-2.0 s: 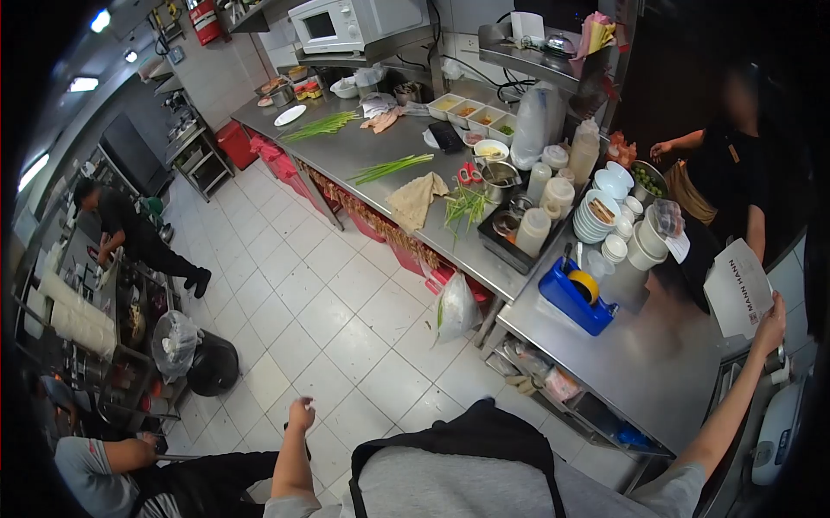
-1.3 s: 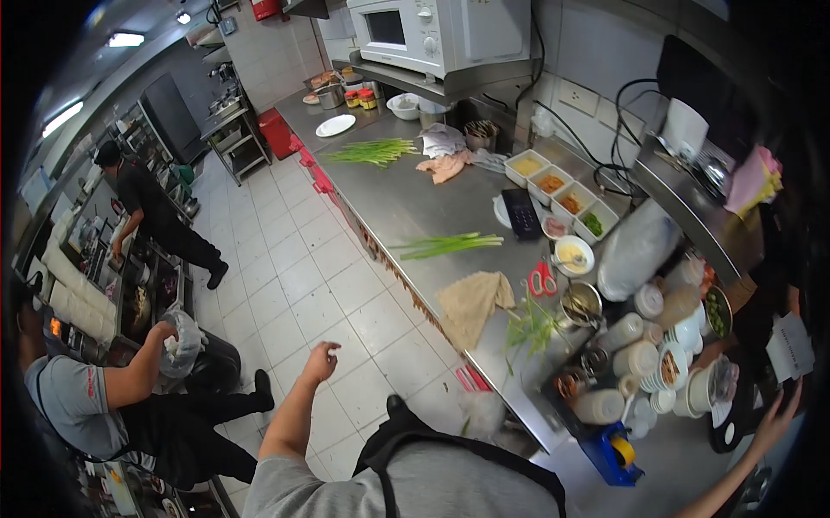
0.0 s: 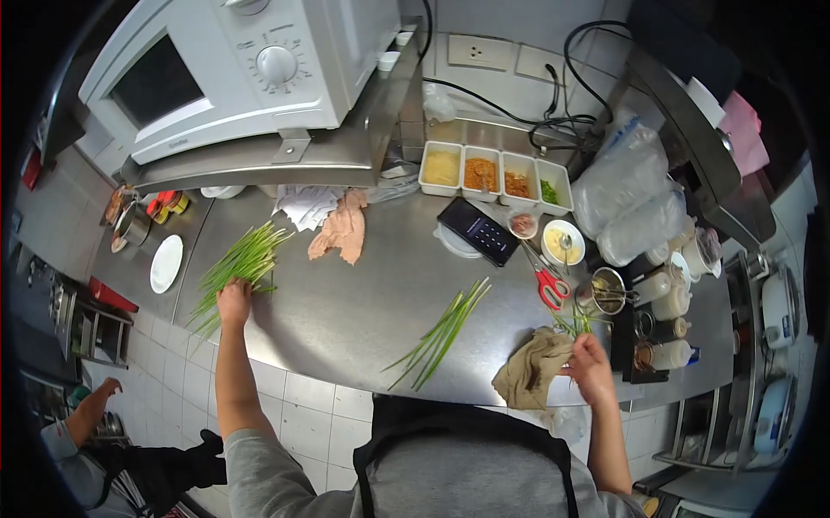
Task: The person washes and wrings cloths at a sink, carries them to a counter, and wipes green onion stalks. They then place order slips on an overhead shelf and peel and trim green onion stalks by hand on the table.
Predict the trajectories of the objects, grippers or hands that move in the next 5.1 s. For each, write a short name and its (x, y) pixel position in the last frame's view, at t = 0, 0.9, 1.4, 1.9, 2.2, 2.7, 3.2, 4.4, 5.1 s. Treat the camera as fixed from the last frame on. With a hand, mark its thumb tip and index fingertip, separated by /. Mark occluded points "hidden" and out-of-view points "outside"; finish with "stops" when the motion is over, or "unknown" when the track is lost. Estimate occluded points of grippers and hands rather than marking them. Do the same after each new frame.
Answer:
brown cloth: (532, 366) (502, 365) (513, 350) (486, 370) (551, 355) (537, 313) (513, 367) (535, 364) (535, 364)
green onion stalk: hidden (510, 333) (516, 312) (529, 276) (546, 239) (549, 277) (548, 247) hidden hidden
left hand: (249, 285)/(247, 285) (493, 349)/(494, 348) (526, 309)/(527, 309) (548, 216)/(552, 218) (569, 189)/(569, 192) (580, 229)/(576, 226) (577, 189)/(575, 187) (463, 275)/(457, 277) (431, 37)/(560, 60)
right hand: (577, 345)/(575, 347) (508, 345)/(505, 332) (514, 326)/(507, 322) (486, 394)/(482, 391) (575, 347)/(563, 339) (549, 307)/(542, 297) (518, 369)/(513, 365) (684, 3)/(702, 10) (540, 184)/(503, 96)

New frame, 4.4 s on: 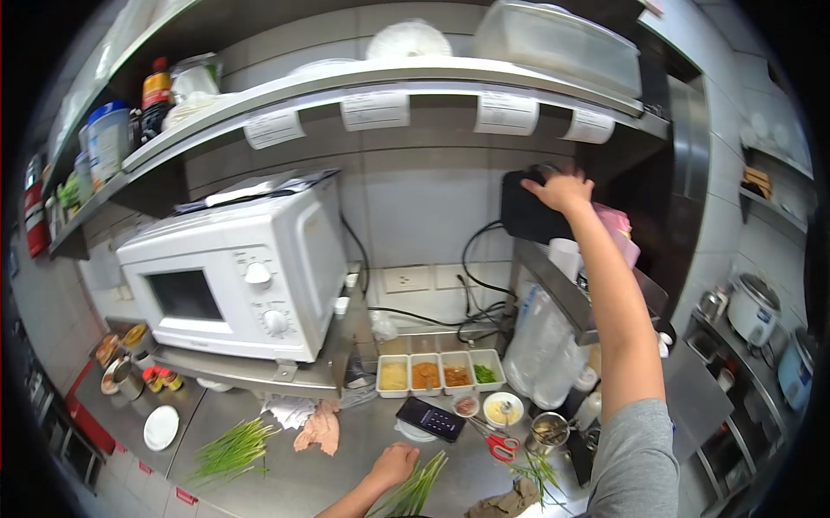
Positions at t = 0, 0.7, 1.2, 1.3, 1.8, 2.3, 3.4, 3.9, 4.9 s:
white order slip: hidden (375, 335) (260, 328) (237, 313) (201, 311) (179, 308) (180, 370) (164, 414) (206, 429)
white order slip: hidden hidden (291, 387) (278, 338) (243, 302) (198, 185) (213, 148) stops
white order slip: (375, 110) (375, 110) (375, 110) (375, 110) (375, 110) (375, 110) (375, 110) (293, 426) (286, 415)
left hand: (416, 451)/(413, 453) (347, 343)/(407, 327) (255, 329)/(263, 311) (248, 327)/(253, 309) (223, 332)/(217, 297) (181, 334)/(176, 299) (182, 393)/(175, 368) (169, 434)/(158, 412) (208, 449)/(196, 431)
right hand: (528, 182)/(547, 170) (404, 390)/(376, 362) (293, 353)/(303, 292) (293, 328)/(302, 275) (264, 310)/(254, 292) (216, 198)/(212, 191) (410, 143)/(410, 124) (313, 413)/(318, 402) (306, 437)/(307, 422)

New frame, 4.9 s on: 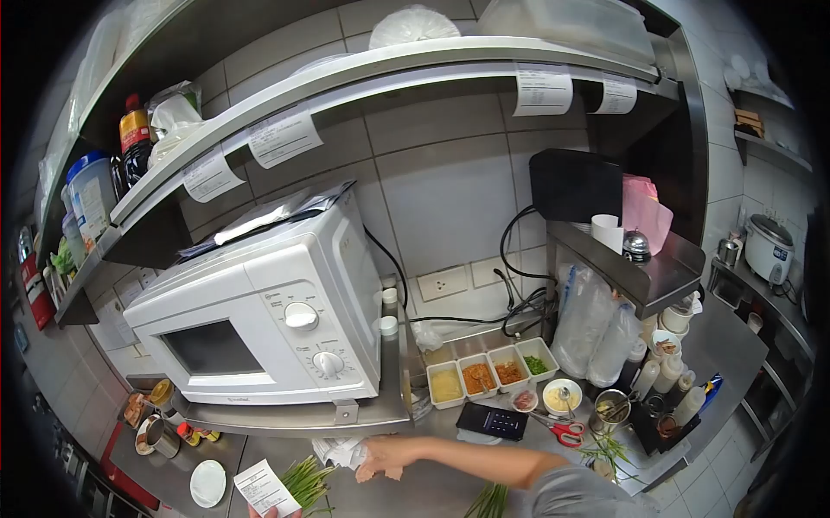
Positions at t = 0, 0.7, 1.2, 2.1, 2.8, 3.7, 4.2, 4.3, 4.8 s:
white order slip: (266, 488) (312, 485) (316, 505) outside hidden hidden hidden hidden hidden
white order slip: (542, 92) (496, 98) (481, 99) (481, 99) (481, 99) (481, 99) hidden hidden hidden
white order slip: (616, 96) (616, 96) (616, 96) (334, 414) hidden hidden hidden hidden hidden
left hand: (273, 510)/(255, 491) (319, 510)/(300, 486) outside/(305, 504) outside unknown
right hand: (374, 471)/(370, 454) (515, 90)/(501, 99) (609, 115)/(603, 124) (336, 433)/(334, 414) (407, 447)/(406, 425) (494, 443)/(490, 431) (484, 489)/(481, 481) (516, 481)/(514, 474) (572, 480)/(577, 476)

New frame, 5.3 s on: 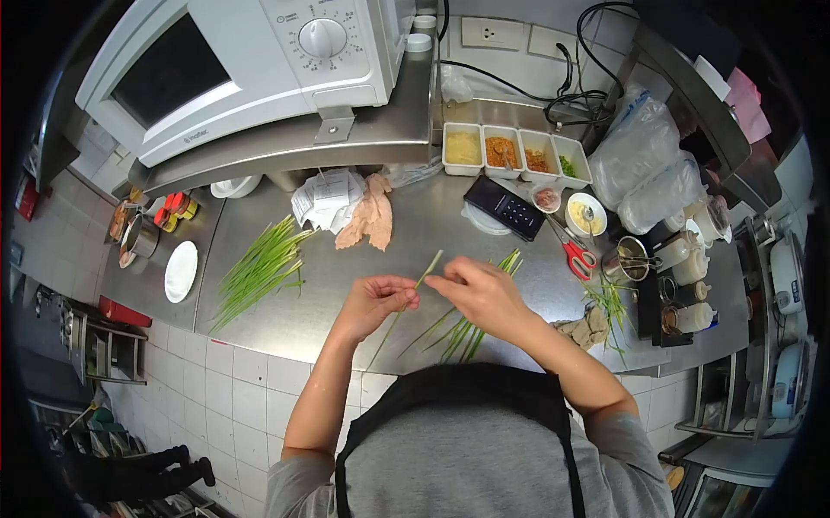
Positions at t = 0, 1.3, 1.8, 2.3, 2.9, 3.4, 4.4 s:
green onion stalk: (415, 287) (460, 279) (500, 271) hidden hidden hidden hidden
pair of green onion stalks: hidden hidden hidden hidden hidden (426, 295) (481, 254)
left hand: (411, 294)/(414, 288) (424, 287)/(425, 276) (418, 284)/(417, 274) (418, 273)/(420, 252) (279, 270)/(275, 267) (424, 287)/(433, 284) (402, 309)/(406, 305)
right hand: (455, 290)/(443, 282) (492, 275)/(490, 269) (508, 268)/(523, 256) (542, 292)/(539, 297) (548, 291)/(553, 253) (439, 275)/(430, 271) (522, 222)/(517, 222)

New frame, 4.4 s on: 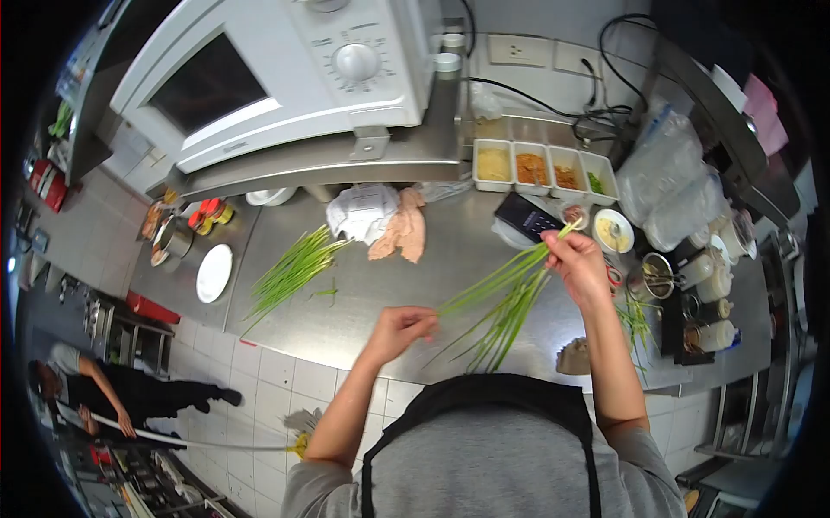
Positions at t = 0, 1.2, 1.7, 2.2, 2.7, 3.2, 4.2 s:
pair of green onion stalks: (508, 269) (508, 274) (502, 277) (487, 285) (502, 275) (519, 261) hidden
left hand: (431, 320)/(434, 316) (494, 288)/(492, 279) (489, 280)/(494, 274) (458, 255)/(467, 256) (455, 291)/(469, 307) (450, 312)/(455, 324) (467, 253)/(480, 254)
right hand: (548, 239)/(543, 238) (515, 256)/(512, 250) (508, 259)/(506, 255) (501, 272)/(498, 264) (555, 228)/(550, 222) (572, 226)/(568, 217) (466, 274)/(472, 280)

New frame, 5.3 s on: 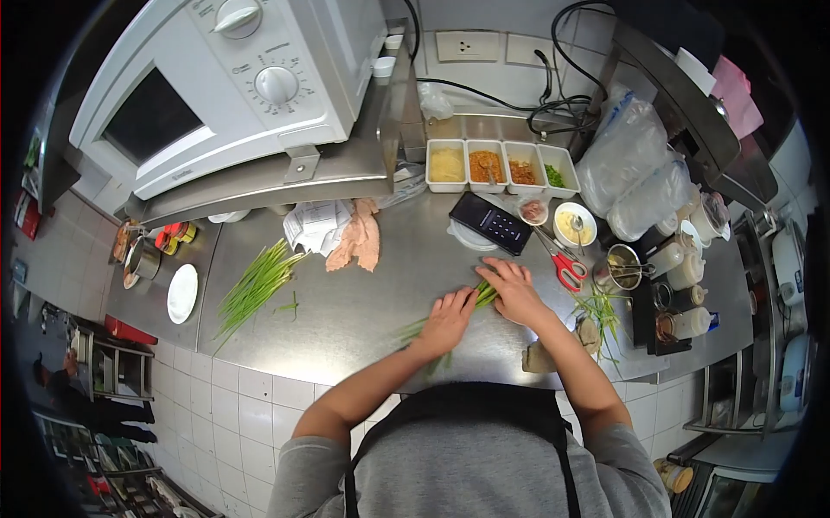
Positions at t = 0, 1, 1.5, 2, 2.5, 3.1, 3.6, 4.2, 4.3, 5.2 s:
small bunch of green onions: (467, 308) (422, 289) stops
green onion stalk: hidden hidden hidden (273, 274) (440, 330) (441, 330) (453, 328) (450, 322) (449, 316) (431, 292)
left hand: (465, 316)/(472, 290) (317, 263)/(317, 250) (267, 286)/(263, 281) (278, 276)/(278, 275) (427, 340)/(421, 327) (450, 320)/(453, 323) (455, 306)/(457, 302) (412, 275)/(415, 281) (439, 295)/(440, 294) (356, 296)/(361, 291)
right hand: (501, 297)/(486, 270) (494, 272)/(489, 267) (508, 299)/(504, 293) (493, 311)/(489, 304) (454, 316)/(452, 322) (496, 288)/(486, 289) (471, 298)/(470, 309) (469, 286)/(466, 290) (468, 279)/(464, 282) (452, 290)/(451, 294)

